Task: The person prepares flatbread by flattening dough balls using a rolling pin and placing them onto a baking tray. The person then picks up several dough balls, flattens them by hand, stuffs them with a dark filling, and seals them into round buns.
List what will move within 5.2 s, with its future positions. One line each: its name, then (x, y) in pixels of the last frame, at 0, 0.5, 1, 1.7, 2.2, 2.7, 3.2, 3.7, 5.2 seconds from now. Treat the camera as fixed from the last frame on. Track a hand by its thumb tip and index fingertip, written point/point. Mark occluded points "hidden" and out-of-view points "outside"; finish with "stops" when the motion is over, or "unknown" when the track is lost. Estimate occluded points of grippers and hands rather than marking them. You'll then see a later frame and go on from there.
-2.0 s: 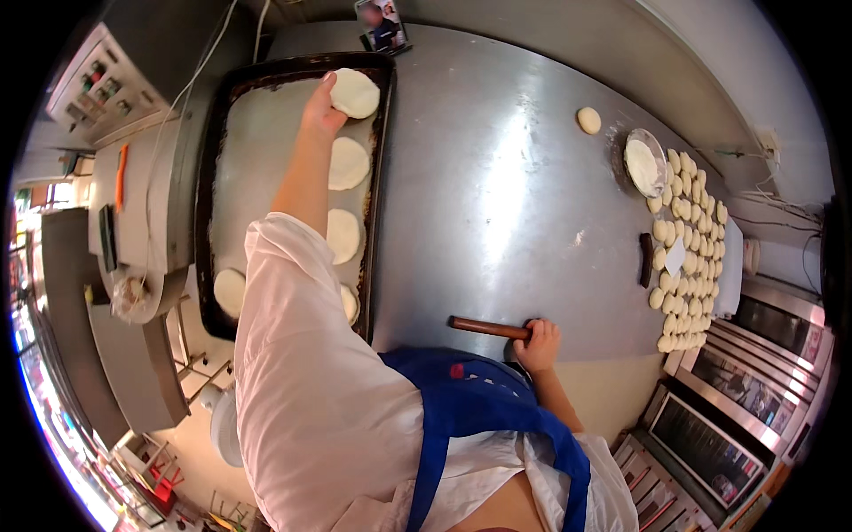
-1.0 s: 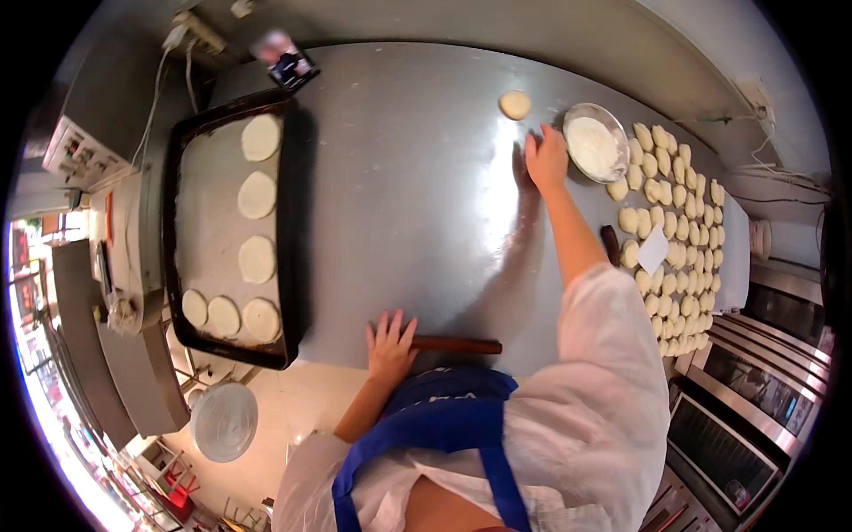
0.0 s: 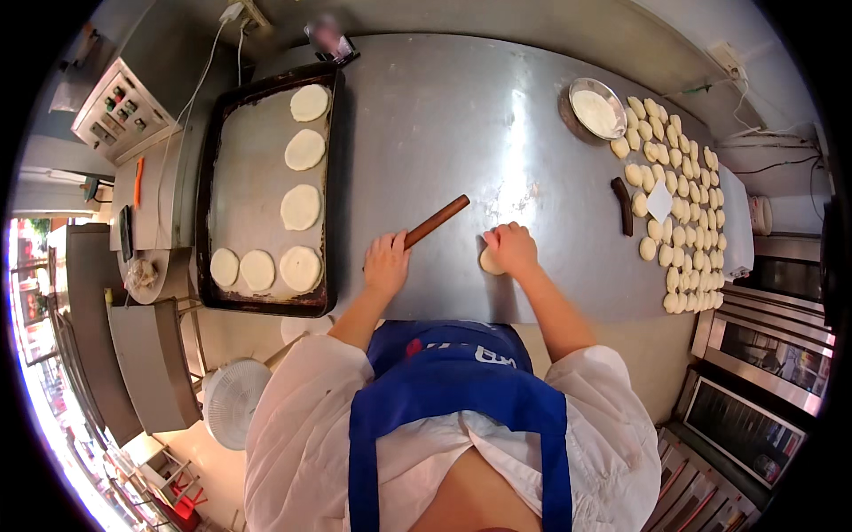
wooden rolling pin: (419, 233) (419, 234) (417, 241) (473, 270) (475, 277) (475, 297) (463, 262) (463, 245) (454, 263)
round piece of dough: (494, 259) (482, 272) (476, 273) (474, 267) (474, 267) (478, 270) (461, 263) stops
left hand: (409, 253)/(403, 231) (406, 254)/(401, 233) (408, 264)/(402, 242) (453, 272)/(443, 241) (452, 300)/(452, 262) (478, 269)/(471, 255) (450, 255)/(427, 229) (450, 223)/(437, 190) (450, 261)/(436, 228)
right hand: (485, 240)/(492, 240) (453, 269)/(466, 259) (445, 255)/(458, 220) (495, 270)/(506, 262) (493, 289)/(504, 262) (495, 305)/(500, 289) (483, 266)/(486, 255) (479, 221)/(496, 193) (486, 275)/(488, 257)

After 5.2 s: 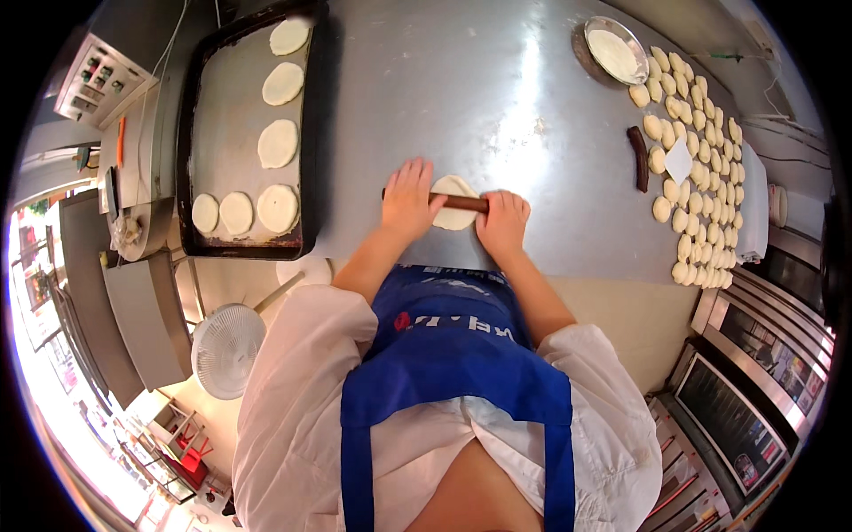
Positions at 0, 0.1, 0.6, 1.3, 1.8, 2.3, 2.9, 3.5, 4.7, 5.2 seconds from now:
wooden rolling pin: (447, 201) (449, 216) (450, 201) (470, 251) (475, 236) (480, 232) (458, 224) (427, 210) (381, 176) (381, 176)
round piece of dough: (451, 202) (451, 202) (451, 202) (463, 215) (265, 156) (249, 149) (239, 155) stops
white plastic dough scraper: (678, 161) (678, 161) (678, 161) (678, 161) (678, 161) (678, 161) (678, 161) (678, 161) (675, 163) (641, 293)
log of dark filling: (639, 158) (639, 158) (639, 158) (639, 158) (639, 158) (639, 158) (639, 158) (639, 158) (639, 158) (623, 166)
left hand: (442, 199)/(428, 162) (438, 237)/(430, 196) (449, 218)/(445, 180) (468, 222)/(462, 214) (247, 150)/(263, 137) (239, 141)/(243, 135) (282, 162)/(254, 144) (465, 240)/(451, 219) (555, 196)/(566, 173) (615, 164)/(616, 162)
right hand: (482, 216)/(486, 196) (484, 242)/(491, 213) (479, 204)/(490, 172) (510, 250)/(512, 240) (519, 248)/(521, 235) (515, 257)/(523, 245) (498, 246)/(504, 234) (502, 227)/(503, 216) (669, 163)/(686, 172) (641, 299)/(641, 294)

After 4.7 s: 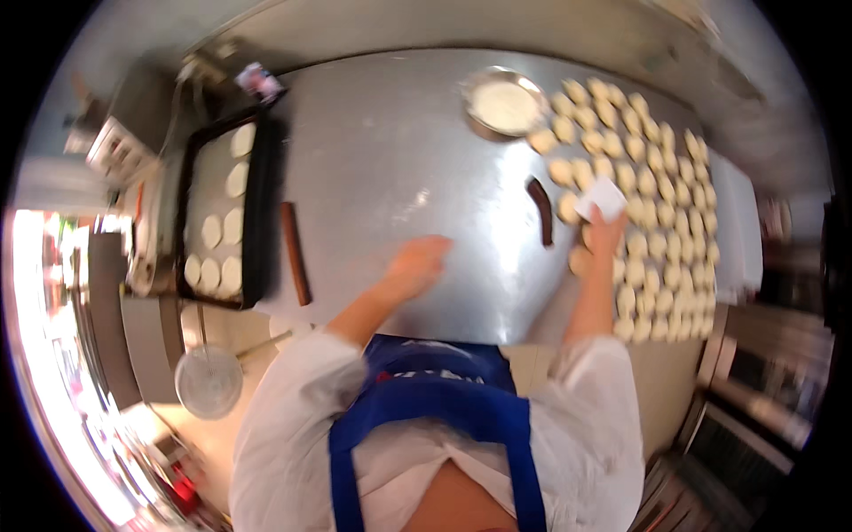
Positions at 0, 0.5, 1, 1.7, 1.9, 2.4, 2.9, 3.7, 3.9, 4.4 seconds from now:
white plastic dough scraper: (600, 201) (580, 352) (562, 314) (591, 292) (603, 268) (621, 254) (610, 248) (587, 252) (602, 249) (574, 255)
log of dark filling: (542, 210) (526, 221) (388, 284) stops
pale dough ball: (580, 261) (580, 261) (580, 261) (580, 261) (580, 261) (580, 261) (575, 257) (450, 277) stops
pale dough ball: (587, 235) (587, 235) (587, 235) (587, 235) (587, 235) (587, 235) (584, 235) (460, 253) stops
pale dough ball: (606, 231) (606, 231) (606, 231) (606, 231) (606, 231) (606, 231) (600, 236) (482, 255) stops
pale dough ball: (605, 264) (605, 264) (605, 264) (605, 264) (614, 251) (612, 248) (595, 263) (479, 285) stops
left hand: (447, 266)/(455, 241) (523, 221)/(525, 218) (376, 298)/(376, 276) (519, 299)/(516, 265) (551, 271)/(534, 247) (547, 265)/(532, 257) (549, 255)/(532, 242) (445, 287)/(419, 273) (448, 291)/(422, 276) (451, 297)/(424, 279)
right hand: (594, 203)/(624, 206) (583, 358)/(587, 352) (556, 319)/(557, 316) (576, 294)/(573, 294) (586, 269)/(580, 270) (612, 266)/(613, 270) (605, 258)/(603, 262) (583, 262)/(576, 265) (596, 258)/(591, 260) (566, 265)/(561, 269)

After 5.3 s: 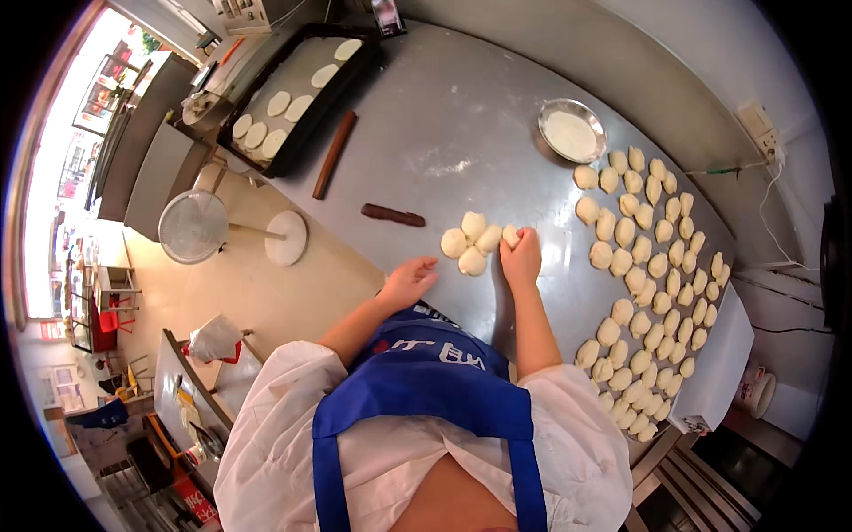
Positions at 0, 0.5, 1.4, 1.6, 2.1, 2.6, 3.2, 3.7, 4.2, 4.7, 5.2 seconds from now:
white plastic dough scraper: (553, 263) (543, 242) stops
log of dark filling: (393, 215) (393, 215) (393, 215) (393, 215) (393, 215) (393, 215) (393, 215) (394, 217) (383, 204) (369, 190) (369, 190)
pale dough ball: (514, 237) (405, 208) (393, 185) (391, 171) (389, 191) (376, 186) (383, 228) (394, 251) (393, 245) (383, 205) (386, 203)
left hand: (435, 275)/(433, 261) (412, 202)/(428, 209) (400, 182)/(420, 176) (403, 181)/(420, 172) (392, 177)/(421, 186) (384, 169)/(414, 187) (400, 224)/(410, 227) (406, 266)/(422, 222) (412, 251)/(425, 226) (393, 197)/(400, 201) (399, 196)/(413, 205)
right hand: (503, 240)/(518, 231) (417, 219)/(431, 204) (415, 180)/(413, 172) (406, 181)/(407, 165) (399, 197)/(398, 199) (381, 187)/(385, 171) (434, 208)/(431, 213) (424, 237)/(430, 230) (431, 211)/(426, 230) (456, 200)/(443, 212) (459, 191)/(440, 198)

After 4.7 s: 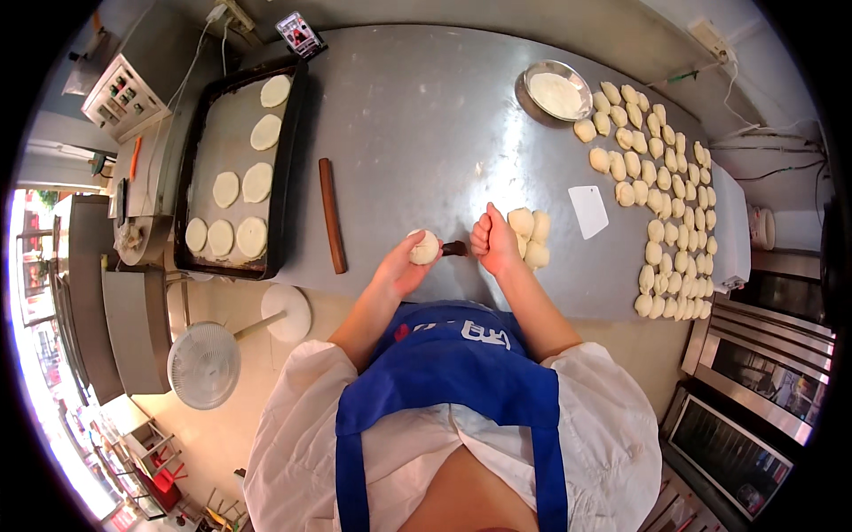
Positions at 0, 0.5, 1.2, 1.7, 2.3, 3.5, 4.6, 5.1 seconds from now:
pale dough ball: (422, 247) (436, 246) (438, 240) (412, 252) (458, 243) (447, 234) (434, 222) (432, 233)
left hand: (419, 232)/(425, 232) (437, 231)/(451, 232) (444, 233)/(448, 225) (409, 237)/(419, 233) (463, 235)/(470, 216) (434, 217)/(450, 215) (415, 198)/(446, 197) (408, 207)/(445, 205)
right hand: (487, 205)/(483, 224) (504, 200)/(489, 216) (450, 246)/(451, 237) (454, 257)/(453, 234) (464, 223)/(448, 218) (450, 201)/(433, 198) (444, 207)/(432, 200) (433, 222)/(427, 206)

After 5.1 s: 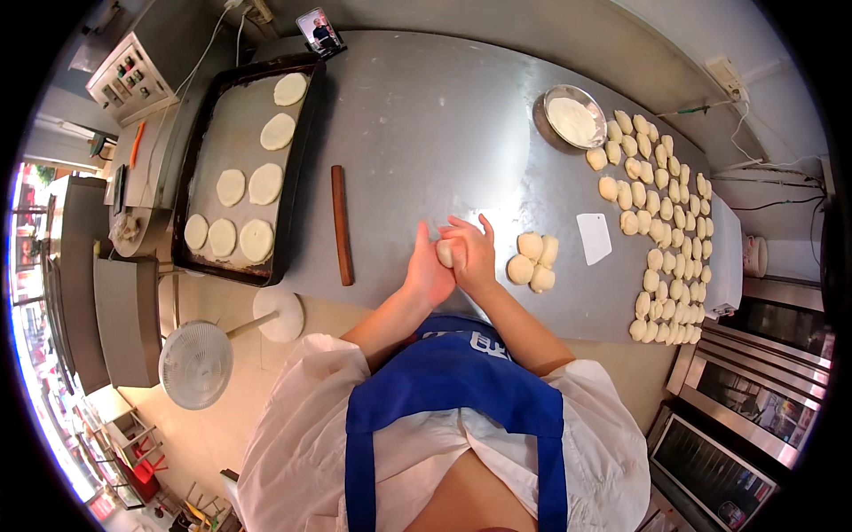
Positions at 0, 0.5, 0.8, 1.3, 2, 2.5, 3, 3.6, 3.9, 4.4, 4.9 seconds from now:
pale dough ball: (447, 251) (424, 246) (419, 247) (386, 227) (383, 233) (387, 240) (384, 225) (385, 228) (387, 182) (398, 145) (398, 145)
pale dough ball: (549, 250) (549, 250) (549, 250) (549, 250) (549, 250) (549, 250) (549, 250) (549, 250) (546, 246) (587, 250) (465, 242)
left hand: (425, 223)/(462, 225) (403, 227)/(435, 222) (411, 231)/(414, 223) (419, 223)/(405, 190) (412, 224)/(400, 196) (392, 231)/(381, 227) (404, 216)/(387, 200) (386, 234)/(377, 221) (381, 187)/(377, 184) (472, 246)/(471, 234) (458, 226)/(476, 225)
right hand: (450, 241)/(443, 223) (424, 238)/(412, 222) (423, 237)/(429, 206) (494, 247)/(499, 231) (492, 248)/(507, 227) (490, 252)/(501, 232) (496, 260)/(501, 246) (546, 254)/(561, 247) (538, 251)/(552, 249) (570, 244)/(588, 246) (503, 254)/(515, 225)

